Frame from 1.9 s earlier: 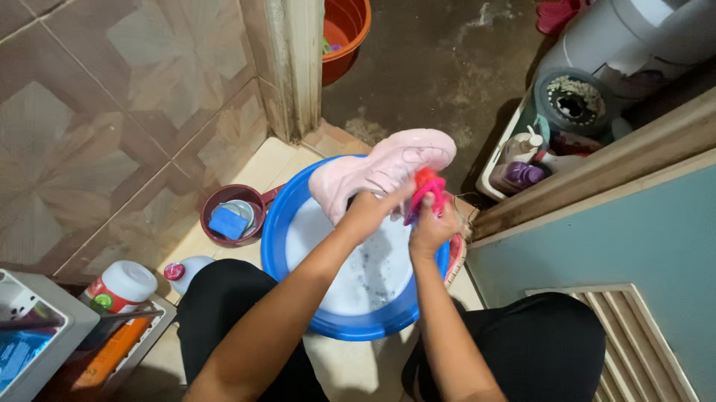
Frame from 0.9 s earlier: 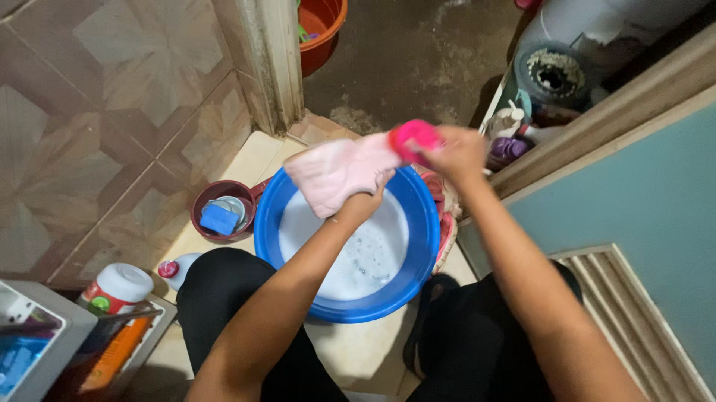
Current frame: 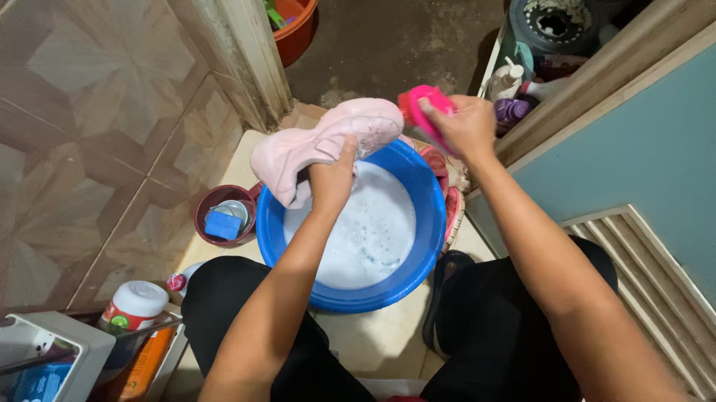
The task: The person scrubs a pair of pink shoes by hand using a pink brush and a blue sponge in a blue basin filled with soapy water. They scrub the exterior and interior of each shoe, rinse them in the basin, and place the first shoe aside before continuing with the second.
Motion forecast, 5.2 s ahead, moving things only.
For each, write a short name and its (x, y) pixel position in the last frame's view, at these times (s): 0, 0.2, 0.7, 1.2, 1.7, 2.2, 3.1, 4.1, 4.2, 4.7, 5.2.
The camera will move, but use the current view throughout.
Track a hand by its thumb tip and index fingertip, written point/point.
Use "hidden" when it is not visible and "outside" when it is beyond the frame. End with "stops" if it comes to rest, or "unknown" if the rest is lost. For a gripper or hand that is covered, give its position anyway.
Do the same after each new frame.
pink sneaker: (324, 141) (322, 153) (323, 149) (327, 153) (336, 153) (341, 143) (374, 150) (366, 167) (360, 169) (357, 167) (351, 164)
pink scrub brush: (428, 115) (396, 126) (411, 120) (396, 132) (391, 135) (378, 145) (407, 93) (412, 109) (397, 131) (393, 133) (384, 150)
left hand: (352, 140)/(353, 149) (367, 146)/(361, 138) (364, 148)/(359, 149) (369, 149)/(364, 143) (313, 133)/(327, 140) (314, 133)/(339, 129) (336, 131)/(379, 138) (350, 147)/(339, 160) (344, 145)/(337, 155) (342, 148)/(335, 156) (337, 141)/(337, 145)
right hand: (417, 105)/(435, 122) (394, 121)/(414, 125) (395, 122)/(417, 132) (396, 126)/(418, 127) (377, 146)/(408, 146) (381, 140)/(406, 137) (395, 138)/(381, 121) (383, 117)/(405, 123) (382, 133)/(401, 134) (378, 146)/(387, 142) (375, 152)/(384, 150)

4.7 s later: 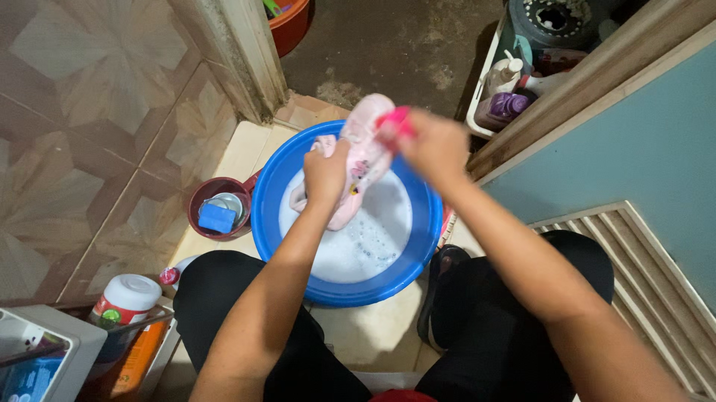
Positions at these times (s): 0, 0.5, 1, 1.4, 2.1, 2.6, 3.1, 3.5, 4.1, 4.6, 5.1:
pink sneaker: (359, 162) (353, 159) (357, 157) (351, 152) (334, 153) (319, 198) (325, 195) (335, 199) (338, 200) (332, 189) (326, 195)
pink scrub brush: (397, 127) (388, 145) (390, 127) (388, 128) (408, 152) (390, 204) (355, 183) (366, 205) (375, 181) (350, 180) (385, 222)
left hand: (344, 142)/(337, 150) (339, 135)/(339, 139) (341, 139)/(344, 141) (331, 138)/(339, 139) (314, 137)/(324, 139) (312, 205)/(301, 209) (298, 217)/(319, 212) (316, 210)/(314, 211) (335, 211)/(327, 214) (336, 194)/(325, 194) (325, 197)/(311, 201)
right hand: (382, 141)/(390, 137) (378, 147)/(387, 145) (379, 142)/(389, 141) (373, 150)/(384, 151) (377, 160)/(393, 162) (380, 198)/(380, 196) (351, 193)/(356, 184) (366, 215)/(369, 211) (366, 186)/(382, 179) (347, 191)/(359, 173) (374, 225)/(397, 215)

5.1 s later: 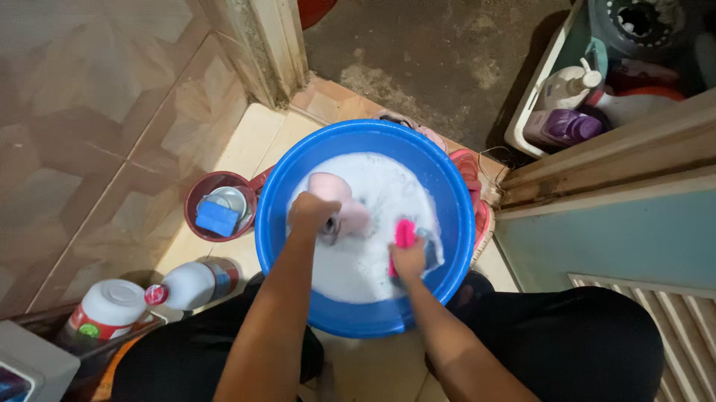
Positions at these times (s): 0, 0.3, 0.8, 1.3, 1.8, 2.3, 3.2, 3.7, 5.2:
pink sneaker: (338, 205) (335, 238) (337, 240) (345, 201) (359, 200) (368, 210) (409, 218) (370, 186) (342, 179)
pink scrub brush: (403, 240) (336, 187) (406, 231) (398, 221) (386, 213) (417, 202) (448, 163) (468, 199) (469, 195)
left hand: (337, 209)/(319, 209) (342, 228)/(323, 225) (327, 229)/(317, 230) (329, 199)/(328, 191) (345, 208)/(342, 190) (351, 212)/(357, 198) (394, 207)/(406, 196) (394, 174)/(429, 179) (410, 219)/(388, 227)
right hand: (389, 244)/(418, 233) (334, 198)/(351, 199) (394, 237)/(412, 229) (388, 223)/(386, 232) (394, 203)/(386, 216) (417, 203)/(415, 211) (444, 157)/(470, 157) (431, 212)/(484, 207) (408, 230)/(428, 211)

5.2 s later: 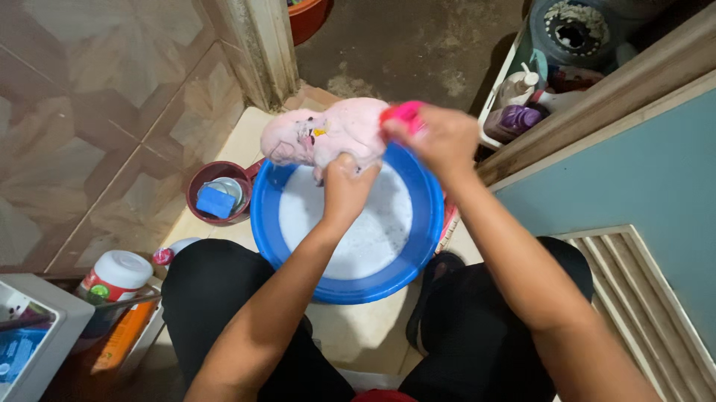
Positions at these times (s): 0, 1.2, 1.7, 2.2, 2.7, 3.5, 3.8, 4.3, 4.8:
pink sneaker: (327, 136) (356, 140) (350, 135) (339, 144) (340, 141) (342, 155) stops
pink scrub brush: (405, 119) (394, 128) (381, 144) (393, 138) (375, 149) (382, 151) (389, 144) (375, 159) (372, 178)
left hand: (378, 165)/(362, 173) (333, 137)/(352, 135) (323, 137)/(351, 138) (313, 143)/(331, 132) (316, 150)/(339, 139) (321, 136)/(348, 132) (324, 135)/(350, 131) (324, 134)/(352, 132) (342, 139)/(345, 137)
right hand: (368, 142)/(383, 138) (369, 148)/(394, 146) (362, 165)/(396, 159) (350, 169)/(383, 164) (366, 166)/(381, 162) (363, 156)/(382, 161) (363, 157)/(379, 157) (358, 174)/(377, 171) (372, 173)/(385, 169)

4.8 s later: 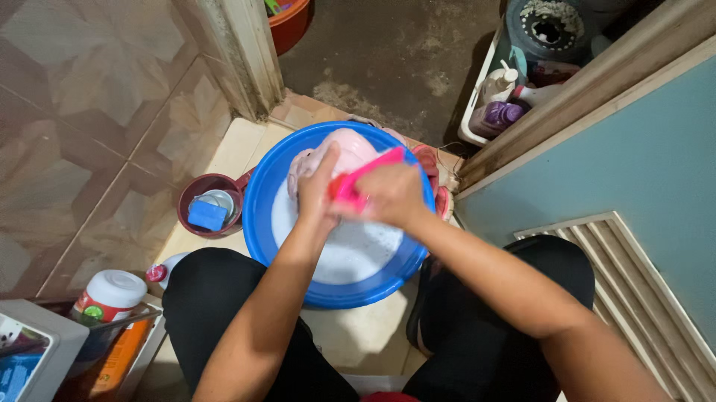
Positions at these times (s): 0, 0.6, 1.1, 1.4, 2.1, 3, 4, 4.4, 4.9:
pink sneaker: (333, 160) (304, 133) (306, 134) (305, 130) (338, 122) (394, 164) (356, 146) (356, 147) (368, 170)
pink scrub brush: (362, 181) (372, 162) (392, 136) (390, 137) (383, 161) (363, 138) (363, 183) (367, 172) (417, 130)
left hand: (330, 144)/(333, 142) (366, 174)/(363, 175) (368, 179)/(365, 183) (367, 177)/(364, 179) (370, 189)/(370, 186) (351, 148)/(386, 148) (333, 148)/(357, 145) (336, 152)/(358, 150) (346, 161)/(362, 155)
right hand: (361, 176)/(374, 171) (360, 166)/(389, 156) (363, 151)/(394, 151) (364, 154)/(388, 155) (360, 164)/(393, 157) (397, 129)/(394, 132) (366, 180)/(379, 179) (361, 179)/(376, 171) (416, 110)/(418, 114)

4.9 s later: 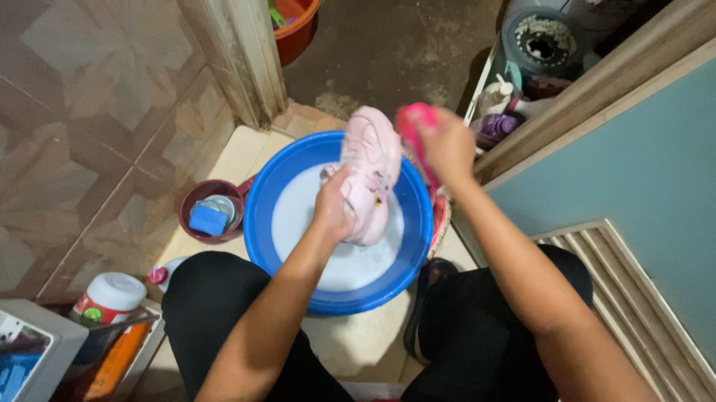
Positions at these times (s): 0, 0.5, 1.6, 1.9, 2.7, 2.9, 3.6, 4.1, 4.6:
pink sneaker: (368, 174) (360, 165) (360, 171) (311, 139) (356, 141) (364, 155) (369, 169) (332, 178) (374, 152)
pink scrub brush: (417, 136) (389, 127) (400, 124) (361, 204) (419, 134) (412, 109) (415, 117) (370, 137) (420, 103)
left hand: (348, 165)/(362, 160) (342, 141)/(365, 133) (351, 160)/(361, 155) (300, 141)/(314, 130) (351, 158)/(353, 140) (354, 159)/(357, 152) (352, 152)/(386, 155) (328, 137)/(350, 121) (343, 136)/(365, 139)
right hand: (417, 118)/(418, 121) (371, 164)/(393, 116) (381, 134)/(406, 108) (347, 199)/(361, 181) (416, 124)/(402, 123) (393, 142)/(395, 110) (372, 175)/(377, 108) (341, 211)/(325, 143) (371, 163)/(377, 107)

